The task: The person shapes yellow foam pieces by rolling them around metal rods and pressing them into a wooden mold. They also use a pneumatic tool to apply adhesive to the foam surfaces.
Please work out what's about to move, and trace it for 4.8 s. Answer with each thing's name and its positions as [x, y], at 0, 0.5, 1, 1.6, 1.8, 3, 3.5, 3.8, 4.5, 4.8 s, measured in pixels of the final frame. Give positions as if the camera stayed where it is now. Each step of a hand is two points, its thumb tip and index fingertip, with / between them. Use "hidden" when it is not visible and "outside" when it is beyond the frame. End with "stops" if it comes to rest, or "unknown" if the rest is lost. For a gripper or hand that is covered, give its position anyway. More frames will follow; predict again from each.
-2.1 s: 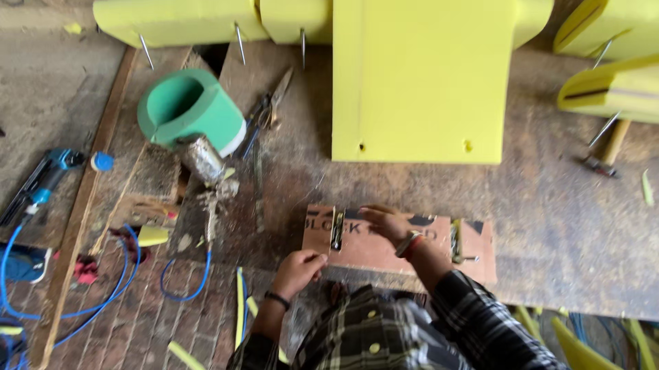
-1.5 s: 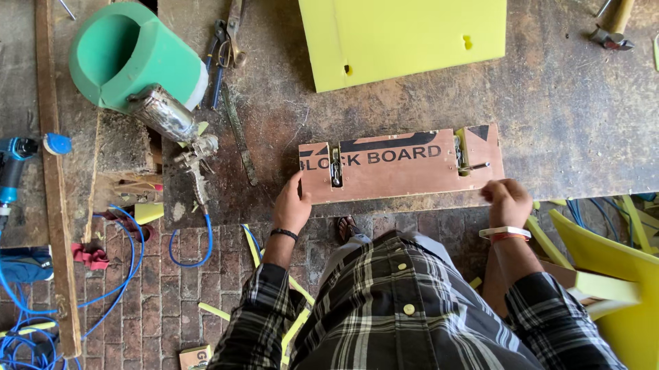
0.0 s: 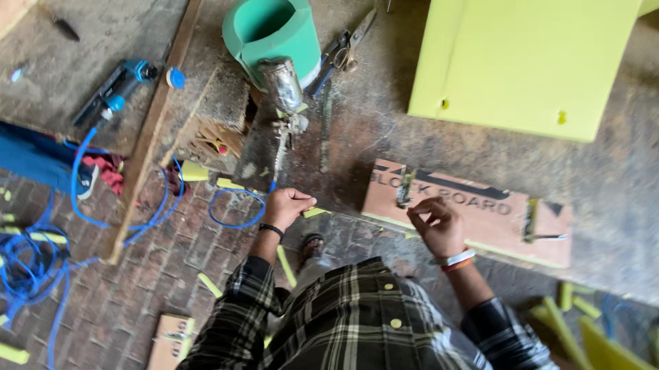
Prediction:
metal spray gun with cup: [286, 105] [290, 115] [334, 128] [604, 241] [575, 251] [596, 241] [632, 275] [617, 304] [569, 287] [610, 314]
blue spray gun air hose: [245, 224] [245, 224] [208, 216] [361, 304] [374, 338] [417, 347] [427, 362] [407, 358] [377, 342] [389, 351]
left hand: [315, 199]/[309, 200] [307, 159]/[301, 165] [322, 194]/[317, 188] [333, 292]/[334, 288] [326, 280]/[326, 279] [363, 290]/[363, 283] [377, 296]/[378, 289] [375, 307]/[377, 298] [362, 314]/[364, 303] [370, 313]/[371, 303]
right hand: [410, 212]/[413, 210] [337, 203]/[339, 197] [317, 207]/[355, 183] [514, 256]/[528, 246] [506, 273]/[511, 266] [527, 264]/[542, 251] [556, 293]/[577, 284] [539, 316]/[550, 305] [504, 313]/[523, 296] [522, 324]/[538, 307]

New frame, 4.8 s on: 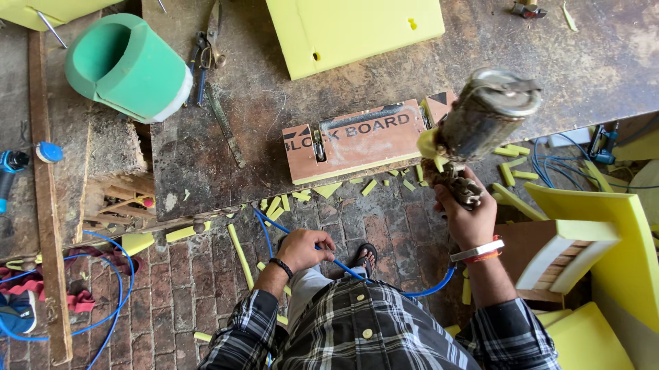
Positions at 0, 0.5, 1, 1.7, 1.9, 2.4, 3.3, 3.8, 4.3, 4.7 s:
metal spray gun with cup: [476, 132] [497, 135] [521, 148] [567, 106] [567, 101] [562, 136] [479, 140] [374, 138] [364, 145] [358, 117]
blue spray gun air hose: [355, 274] [371, 278] [374, 277] [422, 270] [423, 265] [424, 281] [366, 272] [300, 272] [260, 272] [254, 273]
left hand: [334, 259]/[332, 250] [341, 260]/[340, 250] [352, 262]/[350, 251] [359, 246]/[358, 242] [361, 243]/[360, 238] [369, 242]/[367, 237] [344, 253]/[345, 243] [285, 258]/[286, 252] [256, 259]/[259, 251] [240, 253]/[242, 250]
right hand: [438, 187]/[446, 168] [459, 188]/[468, 170] [480, 198]/[488, 180] [511, 158]/[519, 145] [514, 152]/[519, 143] [517, 182]/[529, 165] [451, 194]/[458, 175] [364, 197]/[375, 175] [340, 201]/[356, 181] [330, 172]/[347, 153]

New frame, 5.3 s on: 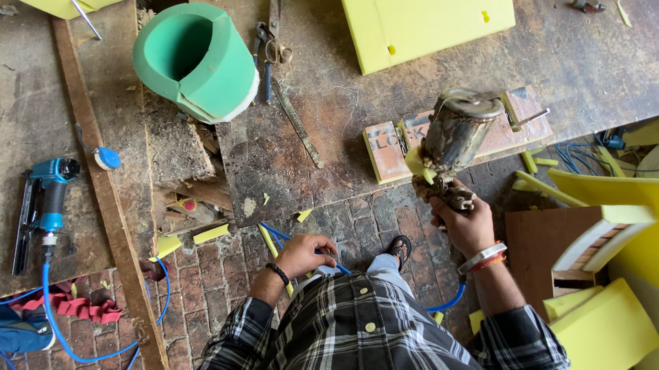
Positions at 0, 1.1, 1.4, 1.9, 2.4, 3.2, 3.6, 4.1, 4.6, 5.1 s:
metal spray gun with cup: [451, 144] [594, 145] [618, 150] [642, 151] outside [352, 119] [258, 111] [246, 109] [247, 118] [247, 118]
blue spray gun air hose: [345, 270] [407, 282] [412, 279] [419, 271] [471, 275] [343, 275] [295, 243] [276, 238] [282, 234] [232, 251]
left hand: [335, 262]/[335, 255] [383, 260]/[382, 251] [399, 259]/[399, 250] [426, 264]/[424, 251] [434, 255]/[431, 244] [335, 242]/[328, 233] [269, 248]/[266, 241] [244, 246]/[243, 240] [258, 224]/[259, 217] [342, 147]/[344, 143]
right hand: [434, 198]/[442, 178] [528, 197]/[540, 178] [542, 200]/[554, 180] [572, 200]/[575, 183] [624, 172]/[633, 158] [350, 168]/[359, 143] [266, 147]/[277, 126] [255, 153]/[272, 121] [274, 160]/[289, 130] [457, 79]/[465, 69]

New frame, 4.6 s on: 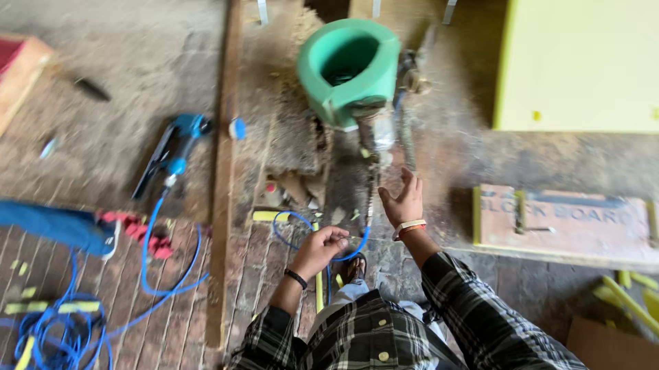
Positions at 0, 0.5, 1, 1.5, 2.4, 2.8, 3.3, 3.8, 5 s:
blue spray gun air hose: [350, 255] [304, 254] stops
yellow foam sheet with two holes: [582, 64] [582, 64] [577, 43] [576, 51] [606, 151] [579, 152] [567, 161] [576, 161] [572, 158]
left hand: [345, 244]/[346, 237] [456, 201]/[458, 196] [521, 116]/[484, 96] [538, 87]/[505, 93] [504, 212]/[487, 201] [513, 203]/[495, 191] [509, 204]/[492, 196] [507, 205]/[486, 196] [507, 205]/[484, 191]
right hand: [381, 188]/[407, 166] [630, 182]/[641, 173] outside outside outside outside outside outside outside

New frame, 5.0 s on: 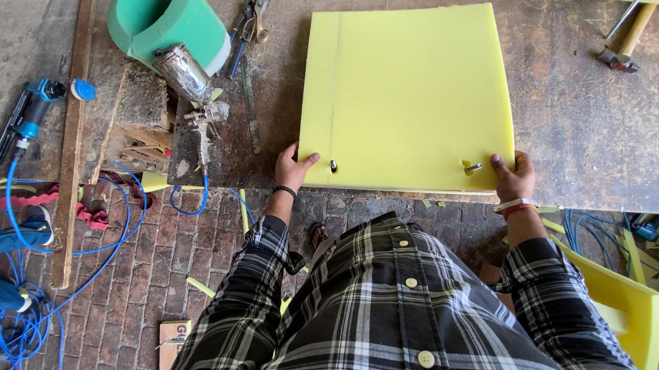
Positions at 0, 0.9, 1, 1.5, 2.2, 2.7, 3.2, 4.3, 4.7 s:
yellow foam sheet with two holes: [406, 101] [404, 101] [404, 101] [405, 101] [395, 106] [397, 102] [398, 98] [392, 97] [388, 97]
left hand: [324, 148]/[310, 137] [312, 143]/[299, 135] [313, 143]/[297, 133] [322, 189]/[312, 139] [433, 188]/[433, 155] [452, 178]/[446, 141] [443, 177]/[437, 142] [445, 172]/[436, 138] [434, 183]/[417, 148]
right hand: [492, 144]/[502, 143] [492, 149]/[503, 152] [493, 148]/[505, 149] [494, 149]/[505, 151] [482, 161]/[484, 158] [474, 167]/[479, 155] [468, 162]/[475, 146] [437, 143]/[455, 115] [436, 147]/[455, 118]

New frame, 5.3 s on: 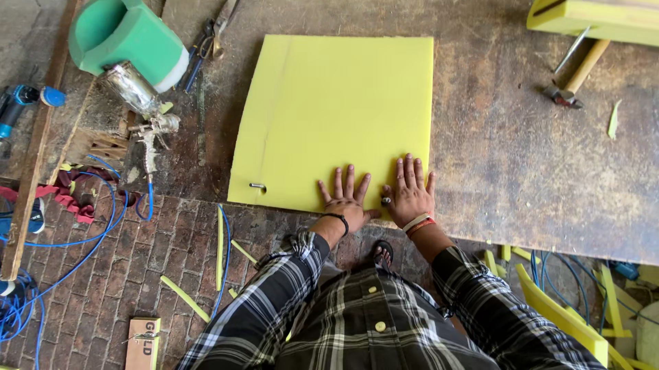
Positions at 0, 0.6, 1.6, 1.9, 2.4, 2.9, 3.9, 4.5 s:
yellow foam sheet with two holes: [337, 123] [337, 123] [339, 122] [339, 121] [346, 127] [344, 133] [343, 128] [345, 141]
left hand: [379, 213]/[366, 174] [380, 213]/[367, 173] [335, 196]/[317, 161] [339, 200]/[319, 164] [266, 215]/[267, 200] [283, 171]/[279, 141] [278, 196]/[276, 167] [280, 197]/[275, 168]
right hand: [385, 185]/[402, 157] [391, 195]/[402, 167] [384, 174]/[397, 144] [369, 175]/[373, 146] [316, 219]/[326, 178] [299, 182]/[311, 156] [296, 178]/[302, 153] [298, 196]/[311, 174]

